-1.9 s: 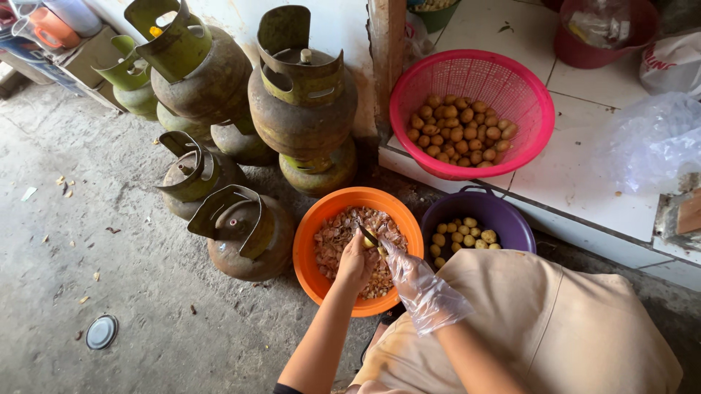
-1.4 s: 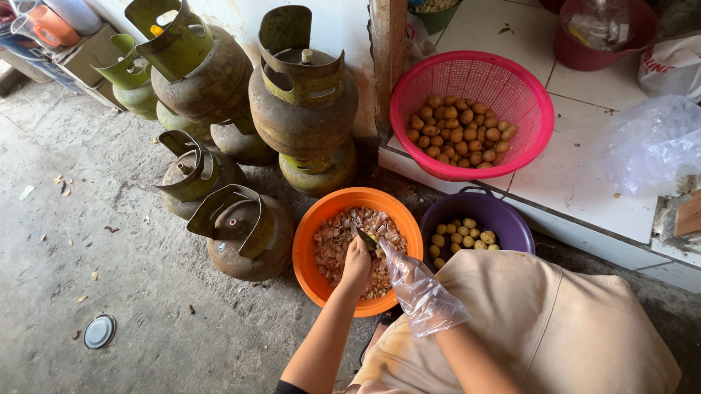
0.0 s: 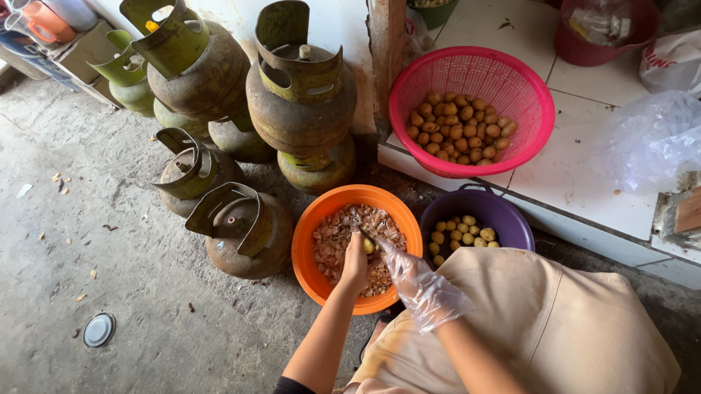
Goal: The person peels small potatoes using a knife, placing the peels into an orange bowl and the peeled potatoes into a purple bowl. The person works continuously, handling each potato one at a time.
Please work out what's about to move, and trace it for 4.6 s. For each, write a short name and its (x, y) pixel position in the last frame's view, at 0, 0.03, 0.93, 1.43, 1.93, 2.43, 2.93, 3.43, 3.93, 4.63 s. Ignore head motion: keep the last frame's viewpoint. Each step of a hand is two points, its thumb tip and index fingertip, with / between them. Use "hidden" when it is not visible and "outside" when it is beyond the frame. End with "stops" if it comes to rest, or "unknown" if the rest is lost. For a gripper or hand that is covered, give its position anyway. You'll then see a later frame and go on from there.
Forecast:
small knife: (369, 238) (367, 240) (377, 234) (366, 236) (375, 230) (367, 236) (383, 226) (364, 238) (374, 232) (384, 231)
small potato: (368, 246) (368, 247) (367, 234) (368, 234) (379, 246) (370, 235) (382, 247) (370, 237) (368, 236) (377, 239)
left hand: (358, 232)/(371, 241) (355, 232)/(371, 241) (357, 235)/(364, 223) (364, 234)/(375, 232) (372, 238)/(385, 246) (364, 237)/(369, 229) (376, 241)/(382, 245) (360, 233)/(372, 233) (355, 231)/(369, 239) (366, 233)/(375, 238)

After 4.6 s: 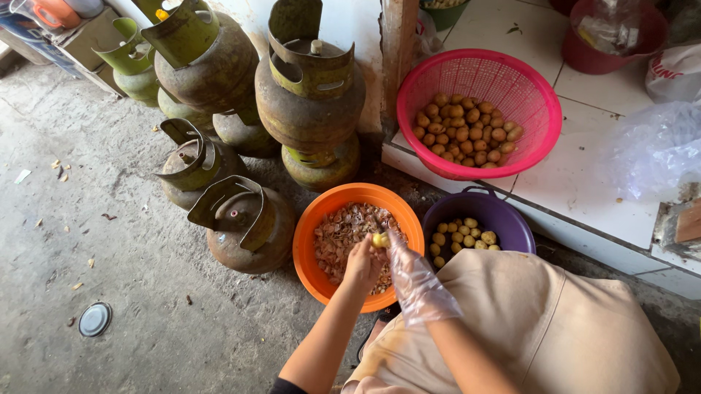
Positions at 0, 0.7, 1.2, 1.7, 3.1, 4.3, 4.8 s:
small knife: (387, 232) (386, 235) (456, 218) (437, 276) (289, 329) (349, 256) (348, 252)
small potato: (379, 240) (360, 252) (392, 258) hidden hidden hidden hidden
small potato: hidden hidden hidden hidden (242, 268) (347, 246) (341, 255)
left hand: (369, 234)/(377, 239) (372, 257)/(358, 244) (404, 264)/(394, 248) (370, 192)/(375, 194) (248, 272)/(242, 269) (335, 239)/(347, 236) (333, 243)/(342, 246)
right hand: (391, 258)/(388, 254) (413, 273)/(400, 251) (456, 247)/(459, 233) (444, 260)/(435, 250) (352, 309)/(347, 285) (402, 299)/(388, 275) (380, 295)/(362, 266)

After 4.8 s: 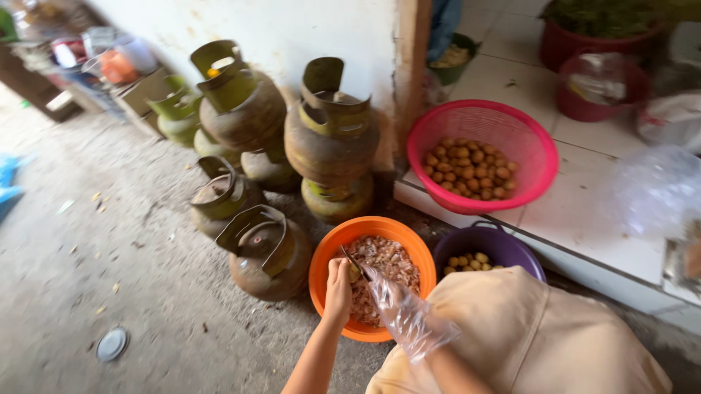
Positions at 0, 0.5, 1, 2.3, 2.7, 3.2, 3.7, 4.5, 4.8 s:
small knife: (358, 266) (362, 270) (365, 266) (375, 262) (375, 263) (366, 263) (357, 263) (357, 269) (356, 270)
small potato: (352, 273) (357, 270) (361, 268) (369, 270) (370, 271) (362, 265) (360, 259) (356, 266) (356, 266)
left hand: (344, 261)/(352, 265) (352, 260)/(356, 256) (355, 258)/(360, 265) (362, 258)/(370, 267) (366, 259)/(372, 267) (346, 249)/(365, 266) (347, 247)/(362, 264) (350, 255)/(356, 272) (351, 256)/(357, 271)
right hand: (389, 305)/(371, 278) (377, 299)/(372, 276) (383, 294)/(379, 274) (409, 296)/(393, 272) (392, 289)/(395, 268) (396, 297)/(393, 284) (383, 287)/(376, 278) stops

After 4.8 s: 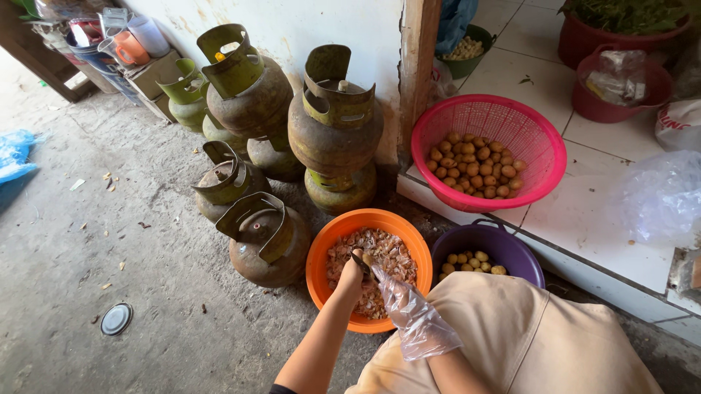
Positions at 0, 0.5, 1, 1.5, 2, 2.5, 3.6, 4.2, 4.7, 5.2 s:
small knife: (363, 265) (367, 262) (370, 261) (370, 257) (381, 251) (367, 257) (380, 253) (384, 255) (368, 256) (396, 249)
small potato: (364, 260) (366, 262) (369, 263) (369, 262) (381, 272) (371, 257) (381, 268) (382, 269) (370, 256) (384, 270)
left hand: (360, 250)/(364, 265) (362, 252)/(371, 272) (365, 251)/(375, 268) (361, 242)/(372, 265) (373, 251)/(382, 271) (360, 243)/(371, 263) (370, 253)/(381, 270) (373, 253)/(385, 268) (363, 244)/(374, 260) (379, 254)/(386, 269)
right hand: (385, 286)/(378, 273) (387, 279)/(381, 260) (393, 281)/(389, 271) (387, 279)/(383, 268) (395, 281)/(392, 263) (385, 280)/(381, 265) (396, 279)/(387, 258) (397, 289)/(394, 269) (387, 277)/(387, 268) (395, 279)/(395, 265)

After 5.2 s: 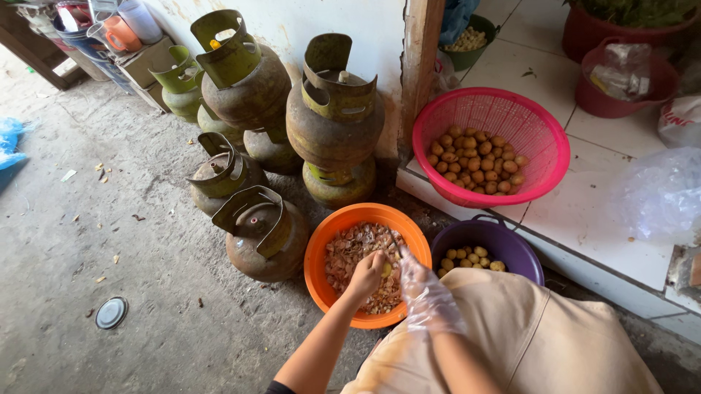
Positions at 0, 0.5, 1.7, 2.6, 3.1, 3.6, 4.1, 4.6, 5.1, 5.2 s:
small knife: (398, 247) (371, 256) (367, 256) (383, 256) (375, 256) (369, 257) (372, 256) (383, 247) (372, 255) (368, 256)
small potato: (386, 268) (372, 254) (371, 252) (380, 266) (375, 264) (373, 252) (372, 254) (381, 261) (373, 262) (373, 260)
left hand: (381, 251)/(387, 267) (359, 240)/(374, 256) (362, 240)/(374, 254) (370, 250)/(378, 261) (367, 247)/(378, 258) (360, 240)/(375, 254) (364, 243)/(377, 257) (371, 248)/(383, 258) (363, 244)/(376, 246) (362, 241)/(378, 251)
right hand: (397, 277)/(397, 263) (389, 276)/(384, 262) (387, 279)/(382, 265) (392, 279)/(386, 258) (395, 279)/(392, 263) (391, 279)/(388, 275) (393, 282)/(385, 266) (401, 280)/(395, 251) (392, 275)/(391, 272) (390, 274)/(390, 271)

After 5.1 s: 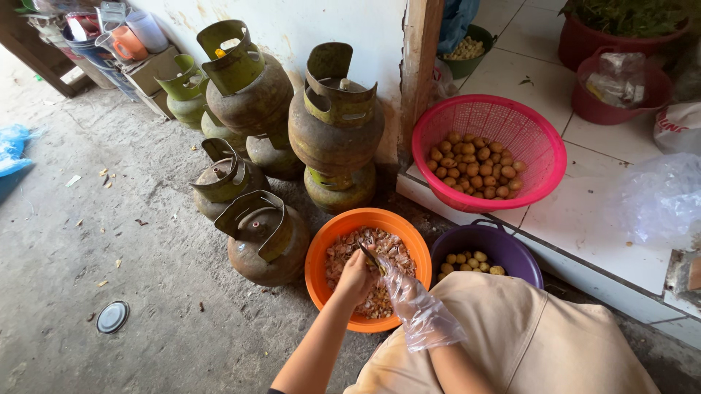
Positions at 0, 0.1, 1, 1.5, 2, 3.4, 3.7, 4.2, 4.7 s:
small knife: (371, 257) (367, 258) (369, 256) (369, 257) (378, 253) (383, 252) (378, 252) (379, 252) (389, 246)
small potato: (372, 265) (373, 263) (373, 264) (374, 263) (378, 264) (384, 263) (378, 258) (380, 265) (386, 267)
left hand: (363, 247)/(375, 249) (361, 244)/(377, 253) (363, 250)/(373, 260) (363, 249)/(375, 253) (373, 251)/(382, 258) (377, 252)/(380, 259) (369, 248)/(379, 254) (369, 255)/(379, 260) (376, 256)/(389, 263)
right hand: (391, 277)/(390, 275) (389, 277)/(389, 273) (392, 280)/(384, 262) (390, 281)/(386, 270) (396, 273)/(390, 265) (396, 275)/(397, 269) (396, 277)/(397, 271) (397, 279)/(391, 258) (400, 280)/(398, 265)

